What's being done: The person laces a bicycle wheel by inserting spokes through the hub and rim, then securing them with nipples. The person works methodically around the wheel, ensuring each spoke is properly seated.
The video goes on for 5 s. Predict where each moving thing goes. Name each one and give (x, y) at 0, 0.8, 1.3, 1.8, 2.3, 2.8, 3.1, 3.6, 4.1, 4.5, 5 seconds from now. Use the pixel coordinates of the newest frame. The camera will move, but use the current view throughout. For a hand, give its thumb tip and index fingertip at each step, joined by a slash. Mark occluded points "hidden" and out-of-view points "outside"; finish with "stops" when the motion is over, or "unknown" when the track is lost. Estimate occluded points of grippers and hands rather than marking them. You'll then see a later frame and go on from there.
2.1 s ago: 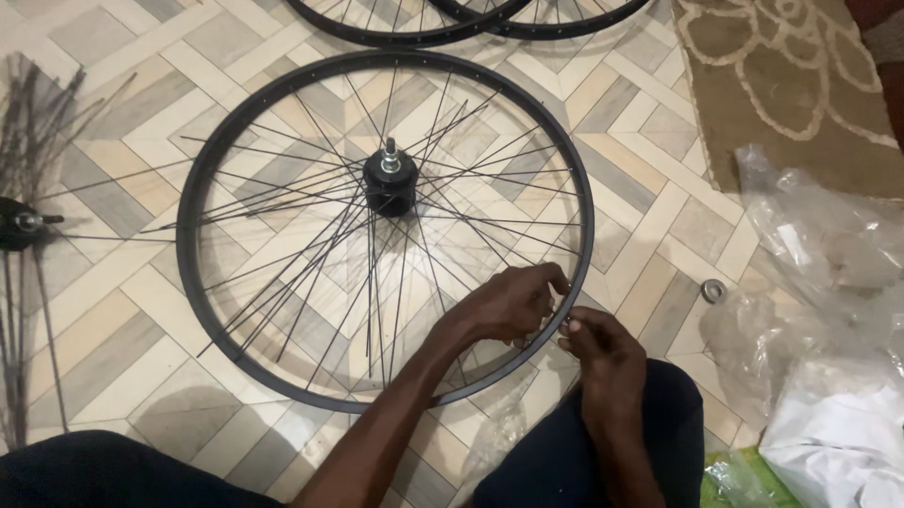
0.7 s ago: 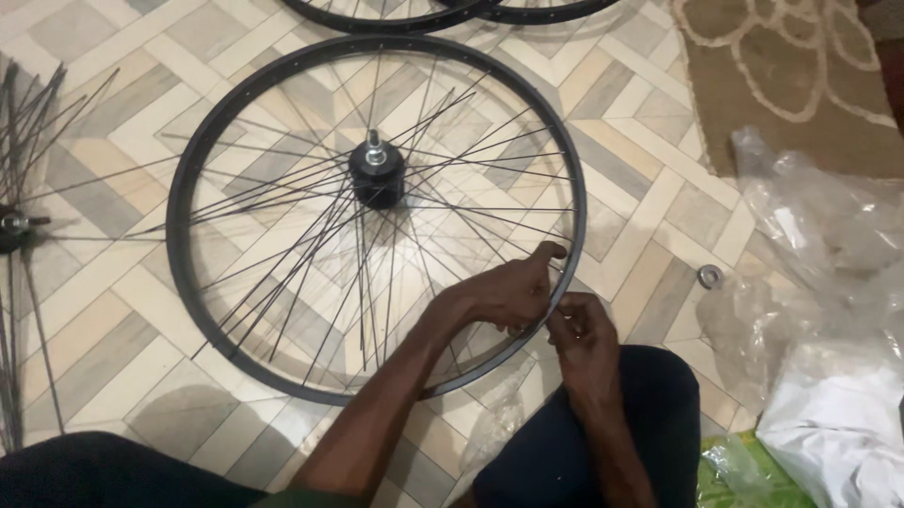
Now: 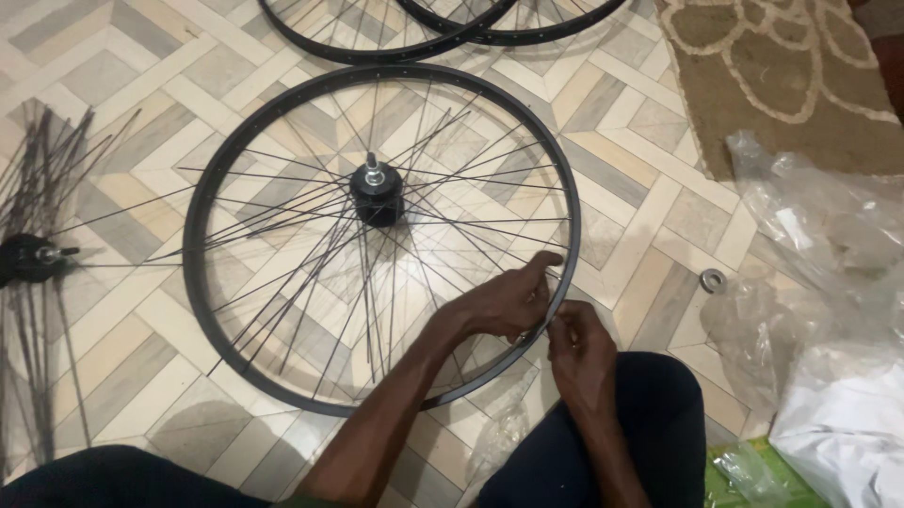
left hand: (556, 302)/(555, 264) (546, 294)/(554, 258) (546, 295)/(557, 253) (360, 231)/(339, 205) (357, 250)/(355, 254) (365, 269)/(361, 263) (425, 268)/(422, 258) (485, 284)/(472, 278) (541, 302)/(539, 305) (540, 303)/(530, 315) (538, 304)/(533, 314)
right hand: (556, 322)/(555, 313) (557, 320)/(558, 306) (562, 317)/(558, 304) (538, 308)/(560, 295) (540, 306)/(562, 294) (541, 308)/(563, 294) (543, 304)/(561, 291) (555, 282)/(567, 270) (596, 308)/(584, 294) (566, 318)/(563, 317) (551, 323)/(557, 315)

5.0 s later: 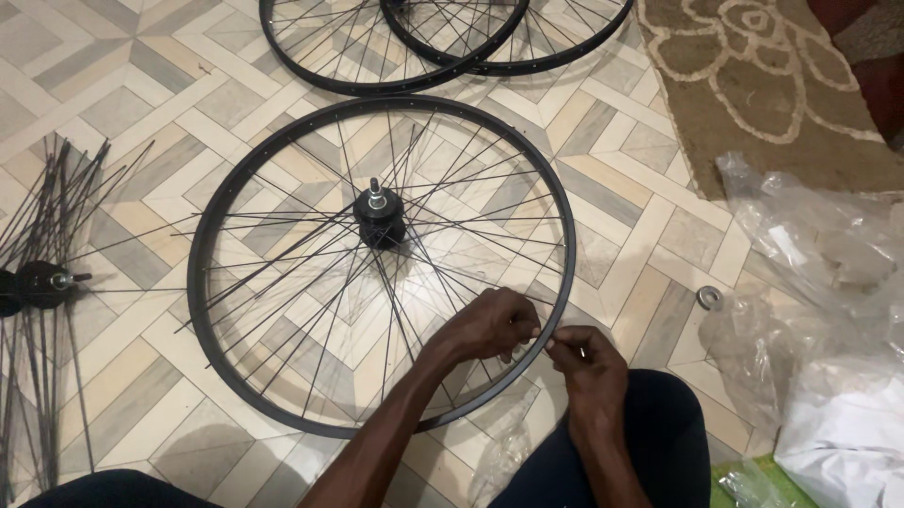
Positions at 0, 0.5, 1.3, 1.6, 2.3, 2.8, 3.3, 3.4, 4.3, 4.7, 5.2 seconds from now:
left hand: (536, 325)/(531, 335) (528, 325)/(528, 337) (548, 332)/(544, 309) (540, 333)/(543, 310) (541, 329)/(539, 308) (538, 337)/(543, 310) (535, 329)/(540, 309) (536, 329)/(543, 306) (560, 295)/(560, 278) (546, 322)/(534, 316) (537, 317)/(532, 320)
right hand: (549, 344)/(555, 336) (544, 348)/(550, 347) (543, 355)/(550, 345) (544, 352)/(547, 342) (542, 351)/(547, 340) (547, 350)/(549, 339) (542, 349)/(548, 340) (543, 349)/(546, 343) (562, 346)/(555, 336) (569, 337)/(565, 335) (561, 338)/(559, 326)

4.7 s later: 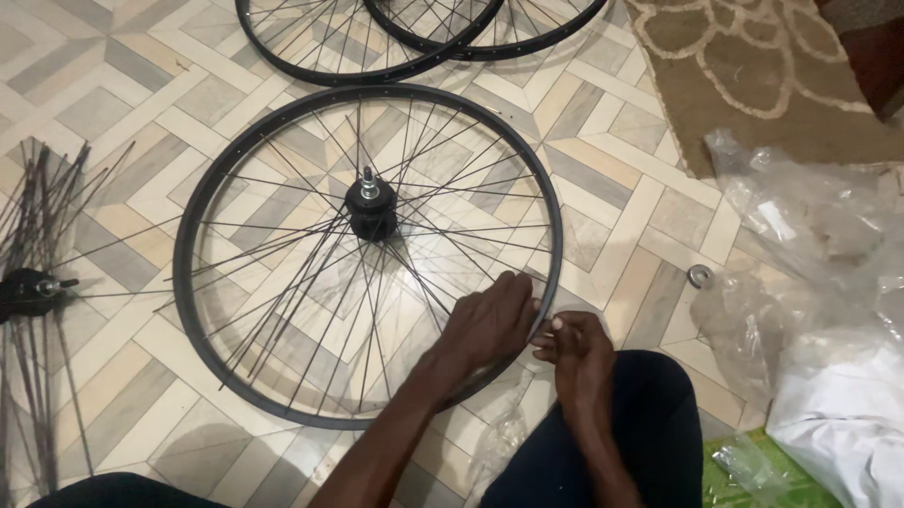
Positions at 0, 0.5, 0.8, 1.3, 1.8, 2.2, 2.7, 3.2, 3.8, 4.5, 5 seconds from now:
left hand: (535, 307)/(524, 301) (526, 302)/(522, 305) (530, 296)/(530, 301) (524, 290)/(536, 291) (527, 301)/(532, 296) (526, 305)/(525, 300) (525, 310)/(521, 305) (530, 306)/(534, 285) (529, 310)/(537, 277) (527, 306)/(542, 267) (525, 305)/(539, 268)
right hand: (560, 321)/(556, 319) (550, 321)/(548, 310) (549, 321)/(552, 310) (564, 315)/(562, 308) (553, 316)/(555, 307) (540, 328)/(547, 323) (535, 329)/(542, 324) (535, 329)/(536, 319) (531, 333)/(534, 321) (534, 327)/(539, 317) (536, 328)/(543, 315)

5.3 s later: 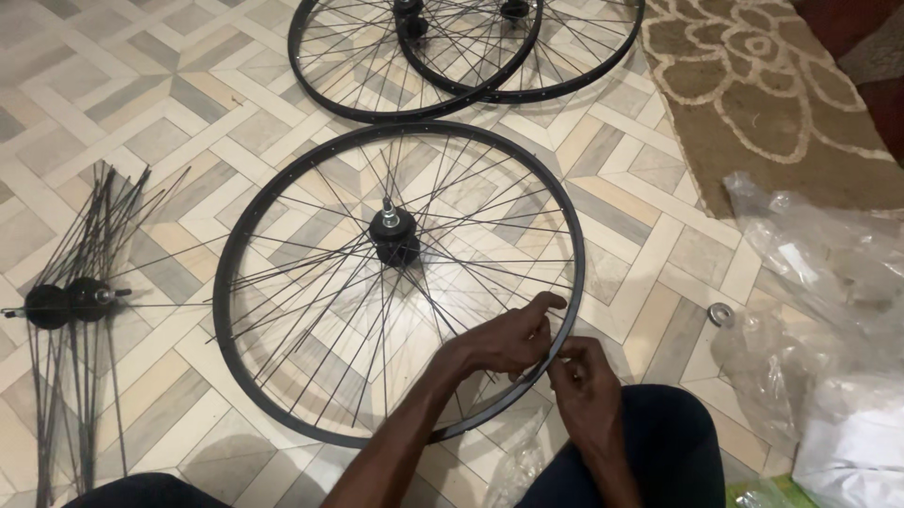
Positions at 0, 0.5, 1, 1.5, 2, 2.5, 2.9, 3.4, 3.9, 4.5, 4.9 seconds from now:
left hand: (552, 342)/(557, 304) (549, 334)/(559, 300) (446, 293)/(448, 263) (414, 270)/(405, 261) (401, 258)/(428, 259) (440, 270)/(448, 268) (390, 303)/(379, 273) (393, 304)/(387, 299) (490, 318)/(424, 272) (497, 288)/(446, 279) (564, 322)/(555, 321)
right hand: (556, 362)/(561, 352) (560, 365)/(560, 351) (559, 343)/(558, 352) (548, 345)/(560, 350) (551, 342)/(561, 341) (556, 334)/(562, 334) (561, 322)/(568, 320) (566, 314)/(571, 311) (567, 313)/(571, 309) (563, 324)/(553, 332) (567, 329)/(558, 334)

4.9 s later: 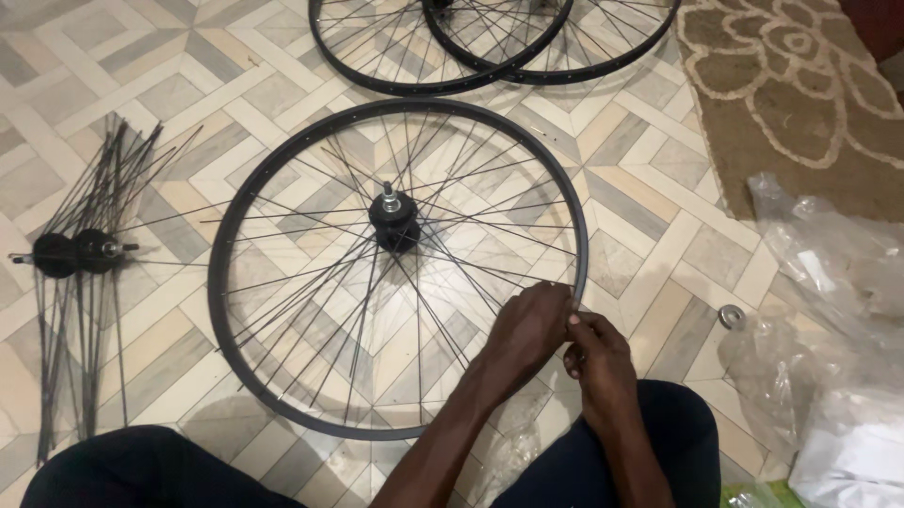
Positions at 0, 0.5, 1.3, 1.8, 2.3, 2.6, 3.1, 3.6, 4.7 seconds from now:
left hand: (572, 310)/(562, 309) (558, 301)/(556, 296) (552, 311)/(555, 303) (555, 313)/(559, 301) (557, 309)/(553, 304) (557, 315)/(554, 307) (557, 314)/(550, 308) (560, 331)/(557, 296) (554, 319)/(556, 284)
right hand: (574, 318)/(564, 323) (586, 334)/(578, 316) (587, 327)/(581, 319) (574, 329)/(580, 321) (572, 334)/(576, 327) (574, 333)/(578, 326) (571, 337)/(572, 328) (563, 336)/(567, 325) (558, 338)/(562, 330)

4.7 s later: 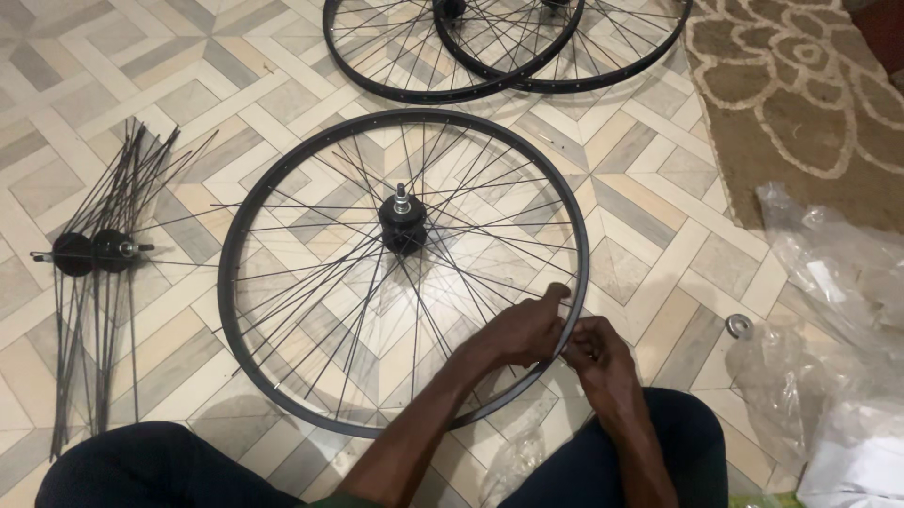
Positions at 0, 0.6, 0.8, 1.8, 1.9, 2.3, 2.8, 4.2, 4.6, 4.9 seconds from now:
left hand: (560, 325)/(562, 290) (563, 338)/(566, 296) (554, 333)/(564, 294) (558, 329)/(567, 291) (557, 332)/(563, 293) (542, 379)/(520, 364) (555, 324)/(550, 335) (546, 330)/(552, 313) (528, 337)/(551, 313) (546, 328)/(549, 312)
right hand: (563, 344)/(568, 336) (561, 344)/(567, 337) (564, 345)/(567, 338) (564, 345)/(566, 340) (566, 345)/(563, 341) (568, 341)/(562, 332) (602, 327)/(592, 328) (562, 348)/(567, 346) stops

